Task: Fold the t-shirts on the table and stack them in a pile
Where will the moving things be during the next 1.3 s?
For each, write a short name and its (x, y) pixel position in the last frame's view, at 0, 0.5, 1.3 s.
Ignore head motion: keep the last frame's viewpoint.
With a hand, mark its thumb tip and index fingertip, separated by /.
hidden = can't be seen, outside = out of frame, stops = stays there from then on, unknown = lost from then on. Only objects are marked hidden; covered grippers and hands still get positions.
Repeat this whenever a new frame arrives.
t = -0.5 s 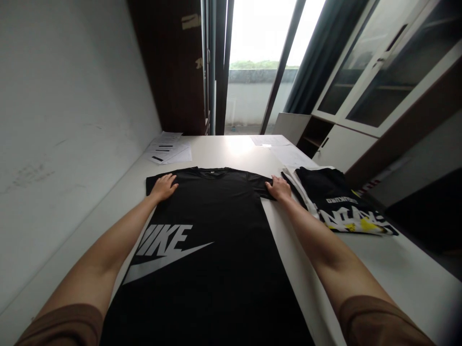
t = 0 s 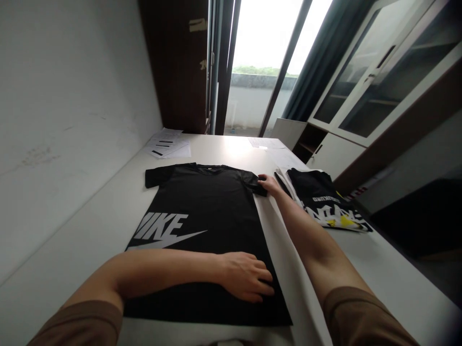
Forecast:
left hand: (263, 305)/(273, 298) (284, 302)/(285, 301) (248, 285)/(254, 288)
right hand: (258, 181)/(259, 177) (259, 180)/(257, 174) (240, 159)/(242, 155)

